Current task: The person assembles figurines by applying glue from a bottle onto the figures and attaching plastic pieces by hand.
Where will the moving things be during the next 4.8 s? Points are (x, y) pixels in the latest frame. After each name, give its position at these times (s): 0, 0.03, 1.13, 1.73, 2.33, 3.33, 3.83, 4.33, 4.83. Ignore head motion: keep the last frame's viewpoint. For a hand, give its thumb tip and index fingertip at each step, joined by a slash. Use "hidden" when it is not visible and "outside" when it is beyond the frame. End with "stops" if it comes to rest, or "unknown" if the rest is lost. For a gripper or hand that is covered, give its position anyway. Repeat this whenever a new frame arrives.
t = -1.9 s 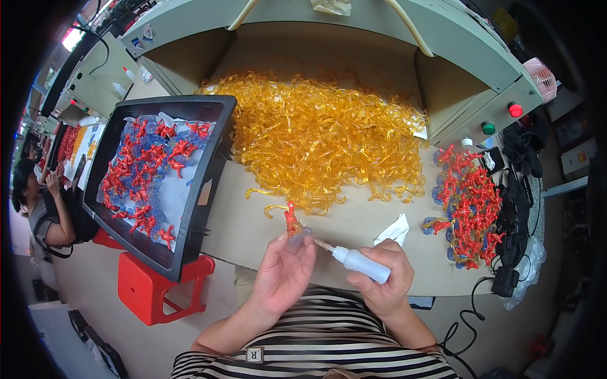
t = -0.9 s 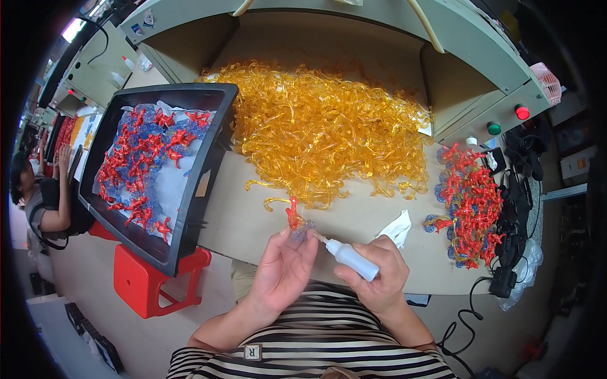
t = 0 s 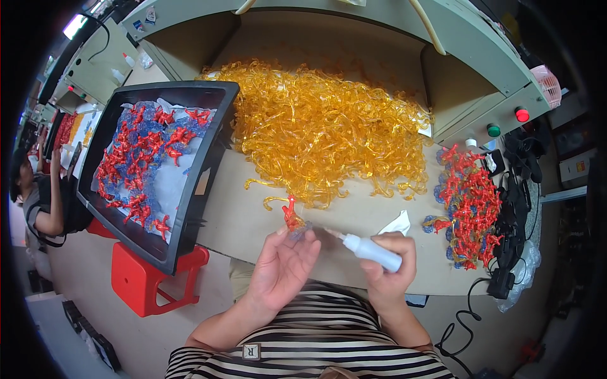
white glue bottle: (373, 252) (372, 250) (368, 250) (368, 253) (376, 255) (385, 260) (443, 279) (450, 297) (357, 263)
red figurine with blue base and amber swirl: (293, 218) (294, 218) (315, 238) (315, 239) (316, 241) (345, 255) (437, 249) (441, 246) (441, 246)
curved amber plastic piece: (273, 198) (273, 198) (273, 198) (273, 198) (273, 198) (273, 198) (273, 198) (273, 198) (277, 210)
right hand: (349, 265)/(375, 246) (357, 261)/(382, 244) (340, 253)/(343, 250) (339, 254)/(341, 252) (350, 254)/(349, 238) (357, 262)/(356, 250) (433, 264)/(441, 257) (449, 283)/(457, 271) (334, 256)/(336, 244)

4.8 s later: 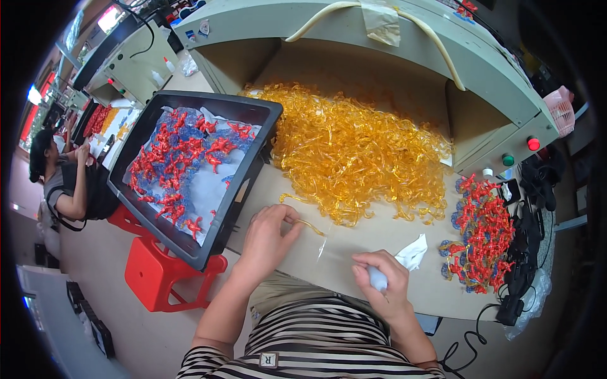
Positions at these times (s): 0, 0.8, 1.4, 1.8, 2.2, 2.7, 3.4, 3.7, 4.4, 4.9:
white glue bottle: (377, 279) (381, 265) (373, 276) (399, 259) (400, 255) (402, 255) (404, 262) (400, 270) (393, 280) (393, 277)
red figurine with blue base: hidden hidden (220, 192) (220, 192) (217, 202) (215, 215) (323, 248) (326, 251) (326, 245) (321, 254)
curved amber plastic piece: (307, 225) (343, 254) (338, 251) (379, 238) (393, 232) (393, 235) (384, 242) (373, 248) (358, 255) (355, 252)
left hand: (299, 228)/(294, 218) (324, 267)/(330, 252) (334, 263)/(338, 255) (231, 180)/(234, 167) (227, 185)/(233, 174) (207, 193)/(215, 166) (321, 260)/(331, 233) (325, 262)/(333, 238) (324, 259)/(332, 233) (330, 265)/(330, 246)
right hand: (356, 271)/(360, 260) (352, 264)/(349, 253) (352, 268)/(352, 256) (374, 256)/(375, 246) (390, 250)/(382, 240) (387, 252)/(378, 244) (380, 261)/(376, 251) (371, 266)/(371, 257) (365, 273)/(367, 260) (365, 269)/(367, 256)

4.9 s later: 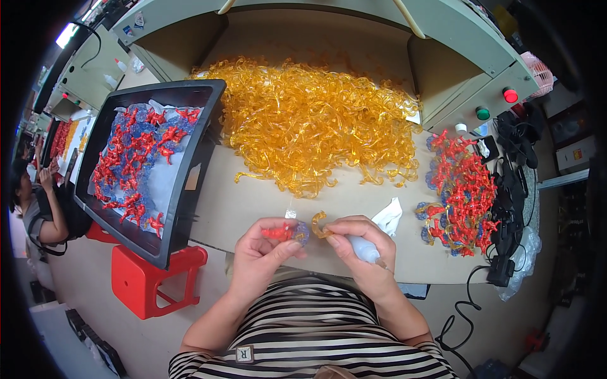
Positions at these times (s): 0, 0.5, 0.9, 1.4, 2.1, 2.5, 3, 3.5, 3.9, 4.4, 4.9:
white glue bottle: (364, 249) (355, 253) (350, 254) (357, 249) (358, 249) (360, 247) (348, 246) (356, 236) (365, 240) (364, 247) (350, 253)
red figurine with blue base: (285, 232) (294, 228) (299, 227) (310, 223) (313, 223) (314, 222) (303, 219) (300, 224) (307, 219) (314, 225) (319, 230)
curved amber plastic piece: (318, 226) (303, 232) (304, 235) (300, 233) (302, 233) (303, 232) (304, 228) (302, 229) (301, 229) (304, 233) (307, 237)
left hand: (295, 243)/(292, 223) (300, 244)/(301, 225) (303, 243)/(304, 226) (299, 244)/(309, 224) (308, 242)/(313, 221) (309, 242)/(313, 221) (303, 236)/(308, 220) (299, 238)/(306, 226) (300, 232)/(311, 226) (306, 243)/(315, 230) (313, 250)/(321, 234)
right hand: (333, 243)/(332, 229) (327, 243)/(326, 227) (324, 245)/(323, 230) (327, 244)/(327, 231) (335, 240)/(333, 230) (334, 240)/(334, 229) (328, 239)/(328, 227) (332, 232)/(336, 212) (343, 239)/(354, 224) (341, 245)/(352, 221) (330, 245)/(332, 235)

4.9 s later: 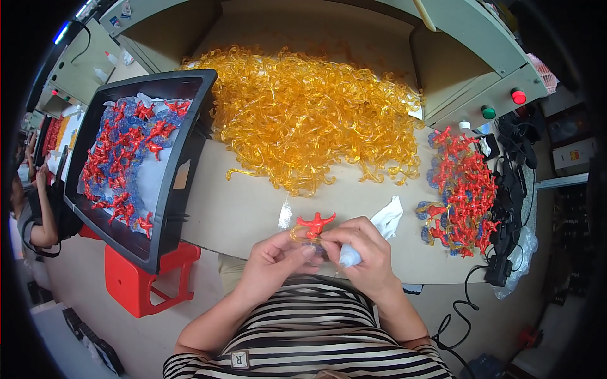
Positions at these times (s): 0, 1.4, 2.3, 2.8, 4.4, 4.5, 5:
white glue bottle: (349, 255) (345, 258) (380, 231) (381, 235) (364, 248) stops
left hand: (310, 251)/(318, 233) (292, 234)/(311, 221) (301, 242)/(302, 211) (305, 244)/(310, 214) (311, 236)/(314, 212) (311, 237)/(313, 211) unknown
right hand: (328, 246)/(330, 236) (323, 251)/(327, 239) (377, 243)/(378, 228) (381, 242)/(382, 228) (344, 258)/(365, 238) stops

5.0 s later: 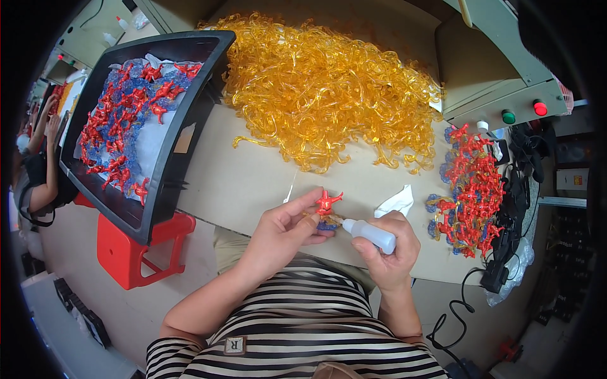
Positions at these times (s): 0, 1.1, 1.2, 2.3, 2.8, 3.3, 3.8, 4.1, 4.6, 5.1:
white glue bottle: (370, 235) (387, 233) (389, 238) (358, 248) (362, 240) (362, 242) (361, 245) stops
red figurine with blue base: hidden (325, 210) (326, 211) (328, 218) (329, 219) (325, 222) (323, 226) (323, 226) (324, 224) (323, 211)
curved amber plastic piece: hidden (317, 220) (318, 221) (315, 226) (313, 227) (311, 230) (309, 234) (309, 233) (310, 232) (322, 225)
right hand: (347, 243)/(372, 224) (368, 233)/(387, 222) (363, 233)/(380, 223) (336, 238)/(340, 230) (336, 236)/(350, 225) (334, 238)/(344, 215) (331, 242)/(342, 219) (331, 242)/(342, 219) unknown

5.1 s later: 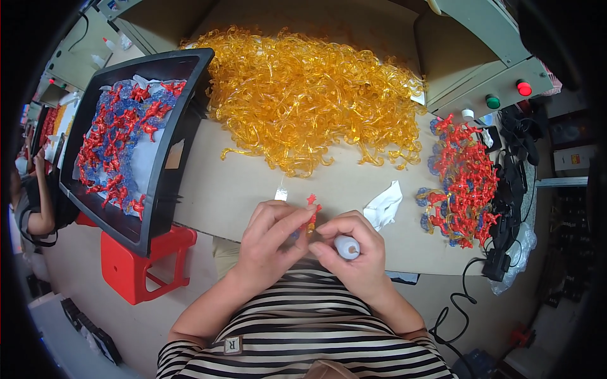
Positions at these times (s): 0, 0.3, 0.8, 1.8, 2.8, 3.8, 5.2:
white glue bottle: (347, 247) (343, 246) (370, 238) (384, 240) (364, 250) (359, 252) (383, 252)
left hand: (304, 233)/(312, 210) (303, 234)/(317, 210) (299, 230)/(311, 210) (302, 237)/(314, 224) (302, 239)/(314, 226) (303, 239)/(313, 227) (305, 233)/(315, 218)
right hand: (317, 247)/(327, 232) (316, 243)/(325, 234) (344, 239)/(351, 218) (385, 255)/(392, 229) (335, 262)/(368, 236) (332, 260)/(363, 239) (362, 244)/(386, 232)

